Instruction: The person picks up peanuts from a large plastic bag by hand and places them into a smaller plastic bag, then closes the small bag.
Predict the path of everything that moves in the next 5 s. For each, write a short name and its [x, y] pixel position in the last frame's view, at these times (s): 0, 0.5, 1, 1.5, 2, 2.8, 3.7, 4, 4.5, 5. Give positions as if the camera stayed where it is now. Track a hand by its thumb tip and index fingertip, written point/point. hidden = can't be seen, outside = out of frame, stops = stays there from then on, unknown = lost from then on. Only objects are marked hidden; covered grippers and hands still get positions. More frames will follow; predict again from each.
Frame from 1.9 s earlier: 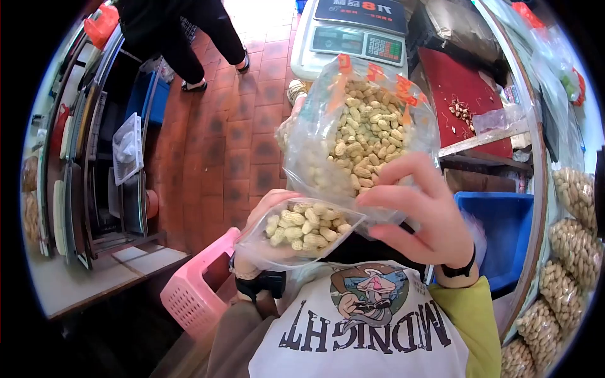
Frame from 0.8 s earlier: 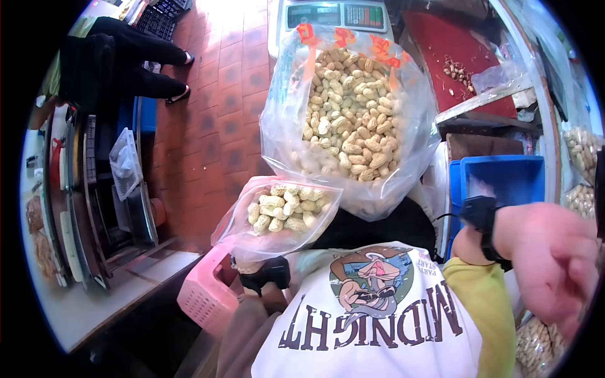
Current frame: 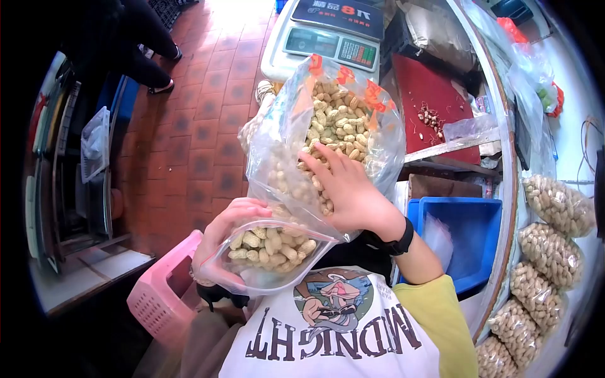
small clear zip bag of peanuts: [270, 251] [268, 240] [272, 235] [269, 236] [272, 234] [272, 236] [274, 235] [273, 235] [274, 234] [250, 243]
handful of peanuts: hidden hidden hidden hidden hidden hidden [329, 162] [348, 155] [357, 156] [261, 236]
left hand: [249, 292]/[258, 206] [264, 279]/[269, 181] [260, 271]/[270, 182] [258, 269]/[270, 183] [260, 269]/[271, 182] [262, 271]/[273, 186] [264, 267]/[272, 185] [265, 270]/[274, 188] [268, 266]/[276, 187] [269, 252]/[264, 189]
right hand: [321, 207]/[307, 151] [338, 156]/[343, 107] [325, 137]/[321, 91] [339, 215]/[312, 174] [343, 147]/[344, 114] [314, 211]/[300, 169] [327, 174]/[320, 150] [332, 158]/[332, 145] [342, 152]/[335, 123] [255, 250]/[227, 237]

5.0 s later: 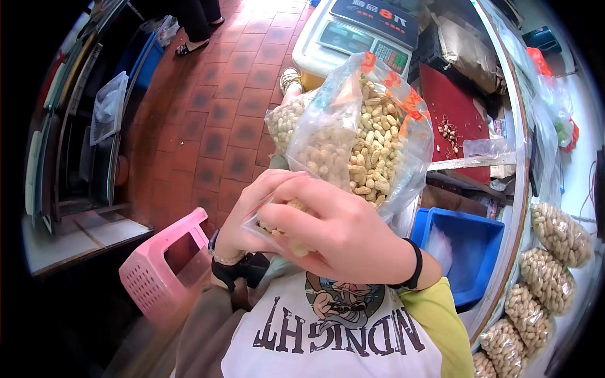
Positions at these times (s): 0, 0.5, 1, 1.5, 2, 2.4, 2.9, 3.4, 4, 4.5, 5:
small clear zip bag of peanuts: [274, 227] [298, 222] [294, 233] [295, 219] [286, 198] [292, 211] [297, 211] [302, 211] [307, 209] [301, 209] [270, 217]
handful of peanuts: hidden hidden hidden hidden hidden hidden [343, 175] [384, 157] [384, 147] [404, 178] [293, 218]
left hand: [294, 238]/[295, 173] [290, 251]/[298, 180] [284, 269]/[286, 177] [298, 245]/[286, 170] [296, 227]/[278, 156] [293, 243]/[286, 169] [299, 243]/[293, 171] unknown
right hand: [285, 234]/[262, 216] [375, 170]/[379, 129] [332, 186]/[304, 147] [324, 177]/[305, 147] [331, 172]/[308, 143] [332, 189]/[310, 166] [341, 185]/[328, 164] [393, 128]/[377, 119] [398, 127]/[378, 113] [411, 162]/[386, 165] [285, 228]/[269, 209]

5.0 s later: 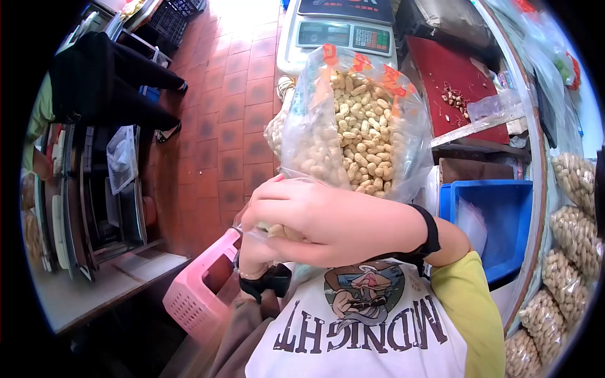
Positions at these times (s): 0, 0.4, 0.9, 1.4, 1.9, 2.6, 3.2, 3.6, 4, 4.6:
small clear zip bag of peanuts: [274, 230] [284, 223] [285, 220] [293, 222] [299, 223] [297, 217] [296, 215] [300, 216] stops
left hand: [308, 242]/[286, 182] [308, 248]/[287, 175] [305, 249]/[283, 174] [299, 241]/[288, 187] [283, 241]/[286, 199] [284, 234]/[278, 182] [285, 231]/[279, 192] [295, 237]/[288, 185] stops
right hand: [275, 241]/[258, 226] [328, 249]/[277, 229] [322, 233]/[301, 208] [341, 255]/[320, 224] [370, 222]/[370, 216] [350, 188]/[328, 137] [334, 102]/[334, 76] [340, 132]/[329, 104] [345, 146]/[336, 114] [346, 167]/[343, 141]

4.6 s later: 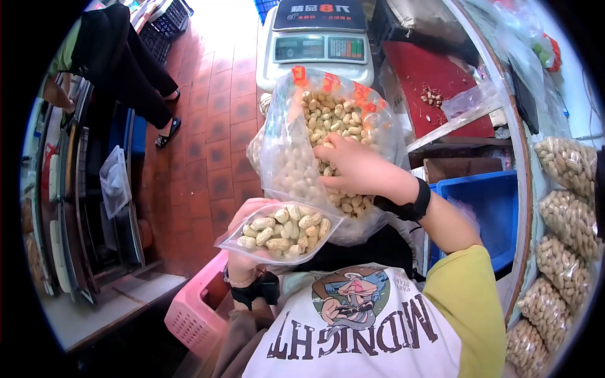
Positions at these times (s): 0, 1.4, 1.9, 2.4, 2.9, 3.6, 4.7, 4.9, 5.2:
small clear zip bag of peanuts: [283, 232] [284, 231] [285, 231] [266, 242] [278, 237] [295, 230] [263, 238] [264, 238] [268, 234]
handful of peanuts: [330, 161] [352, 146] [348, 155] [277, 222] [297, 211] [341, 167] hidden hidden hidden
left hand: [274, 253]/[268, 200] [278, 254]/[272, 200] [285, 260]/[274, 196] [288, 264]/[269, 196] [282, 243]/[275, 197] [278, 239]/[280, 222] [249, 251]/[250, 213] [279, 265]/[264, 197] [289, 267]/[262, 194]
right hand: [323, 179]/[319, 154] [341, 116]/[328, 124] [342, 121]/[324, 130] [266, 249]/[253, 237] [274, 237]/[260, 217] [329, 183]/[324, 148] [310, 226]/[310, 222] [304, 235]/[302, 229] [288, 252]/[254, 221]

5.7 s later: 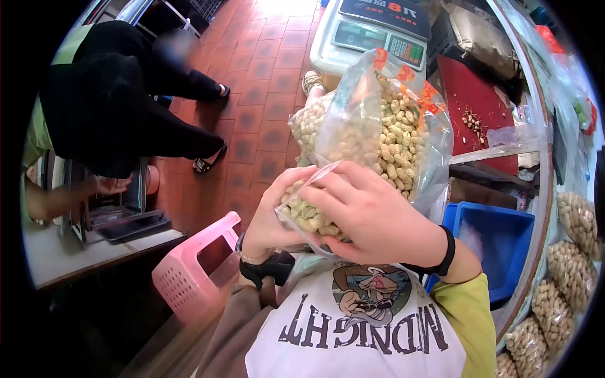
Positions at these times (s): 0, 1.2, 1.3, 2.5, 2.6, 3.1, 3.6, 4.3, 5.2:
small clear zip bag of peanuts: [310, 210] [330, 209] [330, 209] [332, 208] [331, 207] [319, 208] [326, 202] [336, 208] [336, 207]
single peanut in shell: hidden hidden hidden hidden hidden hidden hidden [418, 177] [456, 184]
left hand: [325, 241]/[315, 168] [327, 238]/[322, 173] [327, 238]/[322, 173] [314, 220]/[316, 191] [313, 216]/[315, 194] [291, 201]/[292, 194] [304, 229]/[297, 175] [325, 241]/[313, 183] [325, 236]/[311, 182]
right hand: [328, 231]/[311, 196] [392, 145]/[396, 126] [395, 140]/[398, 119] [391, 200]/[399, 164] [379, 222]/[379, 190] [363, 202]/[367, 195] [380, 198]/[383, 188] [426, 181]/[412, 145] [464, 177]/[445, 162]

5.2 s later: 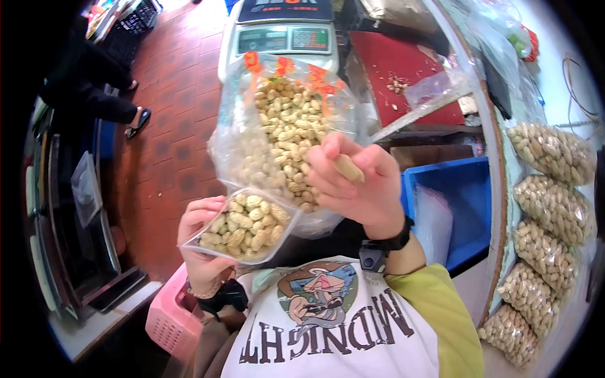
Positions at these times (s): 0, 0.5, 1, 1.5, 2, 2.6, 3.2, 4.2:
small clear zip bag of peanuts: [244, 227] [245, 226] [244, 226] [244, 225] [238, 228] [242, 228] [301, 185] [311, 166]
single peanut in shell: [348, 168] [420, 173] [469, 161] [479, 135] hidden hidden hidden hidden
left hand: [241, 258]/[215, 210] [244, 257]/[211, 208] [242, 258]/[210, 208] [236, 253]/[210, 209] [208, 231]/[200, 223] [207, 233]/[198, 233] [197, 145]/[178, 120] [309, 194]/[282, 107]
right hand: [358, 156]/[324, 149] [440, 178]/[410, 153] [447, 152]/[475, 152] [483, 136]/[482, 132] [423, 114]/[424, 115] [402, 137]/[399, 137] [438, 136]/[430, 95] [346, 115]/[338, 94]

